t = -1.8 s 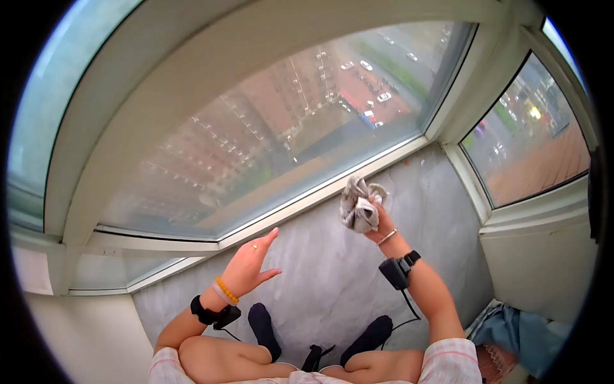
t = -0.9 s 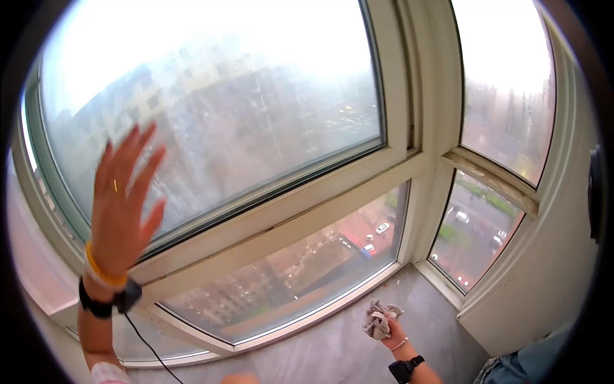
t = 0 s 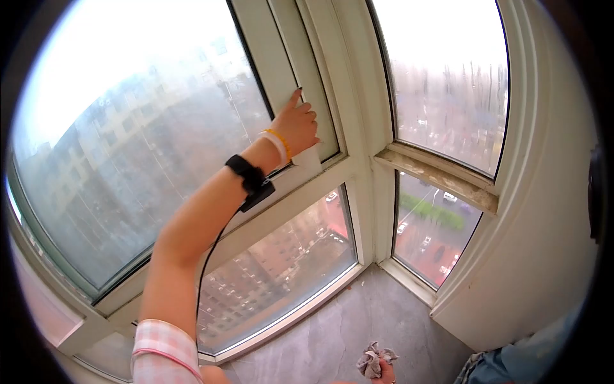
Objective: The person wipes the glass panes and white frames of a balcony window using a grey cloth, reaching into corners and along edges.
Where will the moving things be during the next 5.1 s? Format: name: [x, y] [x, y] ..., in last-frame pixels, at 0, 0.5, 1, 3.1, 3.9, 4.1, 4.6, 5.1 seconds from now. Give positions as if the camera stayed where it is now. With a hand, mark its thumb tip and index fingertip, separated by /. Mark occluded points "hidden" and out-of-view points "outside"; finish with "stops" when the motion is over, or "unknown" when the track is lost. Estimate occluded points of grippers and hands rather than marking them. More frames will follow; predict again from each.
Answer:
grey cloth: [375, 359] [397, 365] [380, 362] hidden [369, 373] [367, 374] [367, 373] [369, 333]
sliding window sash with blue-tinted pane: [139, 130] [115, 136] [90, 179] [90, 179] [90, 179] [90, 179] [90, 179] [85, 204]
sliding window sash with clear pane: [309, 77] [309, 77] [262, 90] [214, 88] [216, 104] [214, 104] [200, 124] [200, 124]
left hand: [311, 141]/[300, 130] [312, 153]/[312, 133] [318, 143]/[328, 120] [319, 143]/[328, 121] [325, 145]/[329, 121] [316, 146]/[324, 123] [288, 241]/[299, 223] [164, 248]/[167, 226]
right hand: [382, 353]/[373, 360] [398, 360]/[392, 364] [378, 361]/[375, 360] [368, 372]/[362, 367] [365, 379]/[360, 376] [365, 378]/[360, 376] [370, 368]/[367, 365] [370, 331]/[367, 320]

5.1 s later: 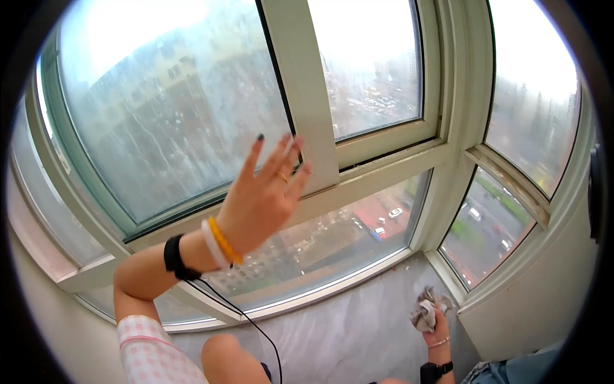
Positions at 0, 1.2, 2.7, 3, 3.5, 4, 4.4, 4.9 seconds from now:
grey cloth: [428, 309] [397, 266] outside outside outside outside hidden outside
sliding window sash with blue-tinted pane: [173, 106] [193, 118] hidden hidden hidden hidden hidden hidden
sliding window sash with clear pane: [369, 62] [369, 62] outside outside outside outside hidden outside
left hand: [285, 179]/[300, 154] [326, 167]/[348, 127] [445, 26]/[441, 23] [458, 44]/[457, 50] [453, 35]/[453, 43] [453, 30]/[454, 41] [489, 40]/[485, 63] [489, 91]/[485, 103]
right hand: [430, 307]/[428, 296] [404, 264]/[402, 247] outside outside outside outside unknown

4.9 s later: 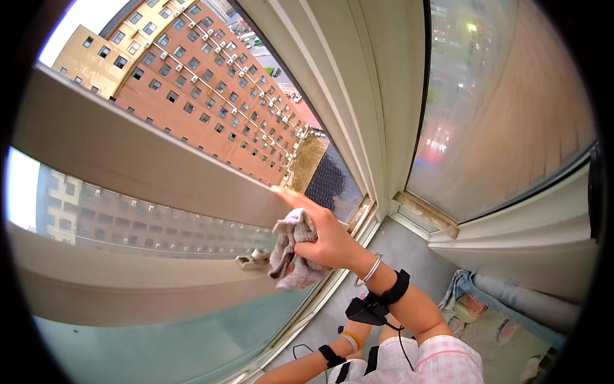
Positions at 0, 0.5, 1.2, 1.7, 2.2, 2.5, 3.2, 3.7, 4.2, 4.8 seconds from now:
grey cloth: [296, 250] [317, 196] [306, 183] [318, 186] [284, 166] [314, 189] [410, 288] [402, 284] [387, 260] [380, 252]
sliding window sash with clear pane: [144, 219] [172, 245] stops
left hand: [372, 313]/[373, 307] [359, 309]/[361, 294] [352, 311]/[353, 296] [353, 317]/[356, 303] [351, 316]/[353, 303] [348, 317]/[350, 302] [343, 338]/[350, 326] [378, 325]/[379, 324] [381, 308]/[382, 306] [376, 301]/[381, 294]
right hand: [298, 241]/[277, 194] [316, 189]/[318, 186] [306, 182]/[303, 177] [317, 175]/[314, 170] [300, 162]/[299, 162] [312, 176]/[311, 174] [417, 292]/[420, 291] [398, 292]/[400, 290] [381, 266]/[378, 265] [374, 264]/[379, 254]

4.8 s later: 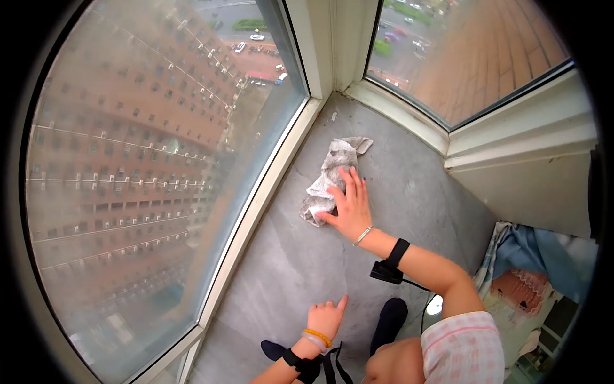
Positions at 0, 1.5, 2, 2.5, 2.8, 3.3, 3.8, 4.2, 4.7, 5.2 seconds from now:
grey cloth: [332, 179] [301, 167] [382, 185] [335, 183] [363, 121] hidden hidden hidden hidden hidden
left hand: [334, 312]/[345, 294] [333, 311]/[343, 289] [344, 299]/[356, 277] [330, 302]/[339, 277] [292, 319]/[272, 281] [424, 378]/[481, 360] [414, 381]/[475, 370] outside/[465, 379] [404, 376]/[463, 363] unknown
right hand: [319, 215]/[330, 186] [293, 169]/[301, 129] [383, 184]/[400, 151] [333, 185]/[334, 163] [364, 127]/[384, 68] unknown

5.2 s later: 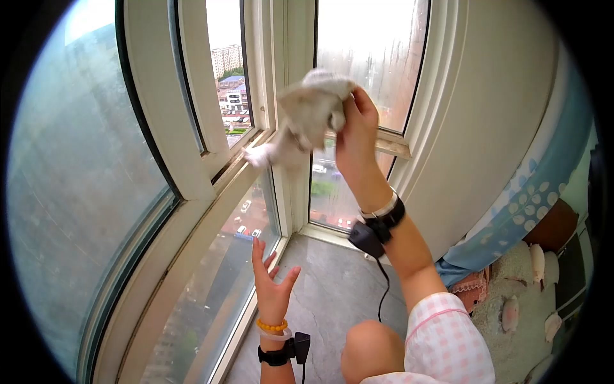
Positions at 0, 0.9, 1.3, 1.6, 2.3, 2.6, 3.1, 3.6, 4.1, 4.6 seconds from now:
grey cloth: [307, 115] [320, 271] [398, 135] [391, 147] [382, 141] [353, 136] [294, 129] [306, 236] [313, 251] [381, 151]
left hand: [304, 271]/[258, 239] [324, 276]/[305, 250] [317, 274]/[287, 242] [315, 271]/[287, 242] [321, 273]/[300, 244] [324, 274]/[304, 245] [320, 272]/[301, 246] [279, 268]/[288, 250] [320, 278]/[322, 258] [317, 274]/[313, 246]
right hand: [346, 112]/[335, 104] [331, 286]/[321, 252] [405, 148]/[398, 121] [376, 151]/[378, 131] [383, 146]/[384, 135] [327, 133]/[328, 123] [297, 136]/[295, 124] [322, 218]/[312, 213] [312, 260]/[306, 234] [372, 159]/[383, 135]

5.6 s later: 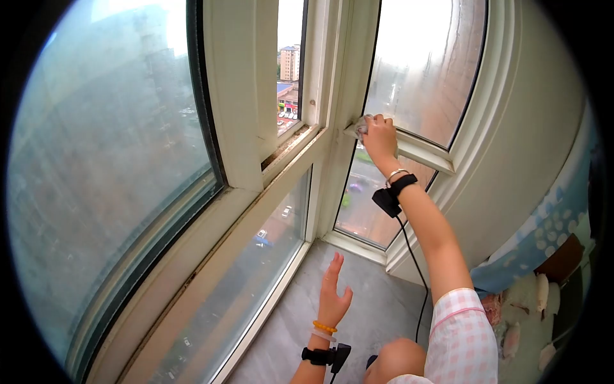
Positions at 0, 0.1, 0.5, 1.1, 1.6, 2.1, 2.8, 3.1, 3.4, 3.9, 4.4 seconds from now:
grey cloth: [365, 130] [356, 127] [357, 122] [345, 131] [342, 116] [373, 134] [412, 160] [361, 138] [427, 161] [362, 138] [404, 122]
left hand: [348, 289]/[342, 258] [349, 288]/[343, 258] [357, 289]/[350, 258] [353, 287]/[343, 255] [360, 296]/[356, 268] [391, 343]/[396, 325] [388, 320]/[394, 298] [383, 316]/[388, 294] [374, 324]/[381, 302] [376, 322]/[384, 301] [380, 320]/[391, 300]
right hand: [361, 132]/[364, 124] [353, 129]/[356, 122] [363, 126]/[351, 114] [344, 130]/[344, 129] [349, 98]/[350, 99] [339, 157]/[342, 151] [400, 155]/[405, 145] [358, 133]/[360, 130] [425, 164]/[425, 156] [355, 137]/[351, 133] [418, 130]/[410, 117]

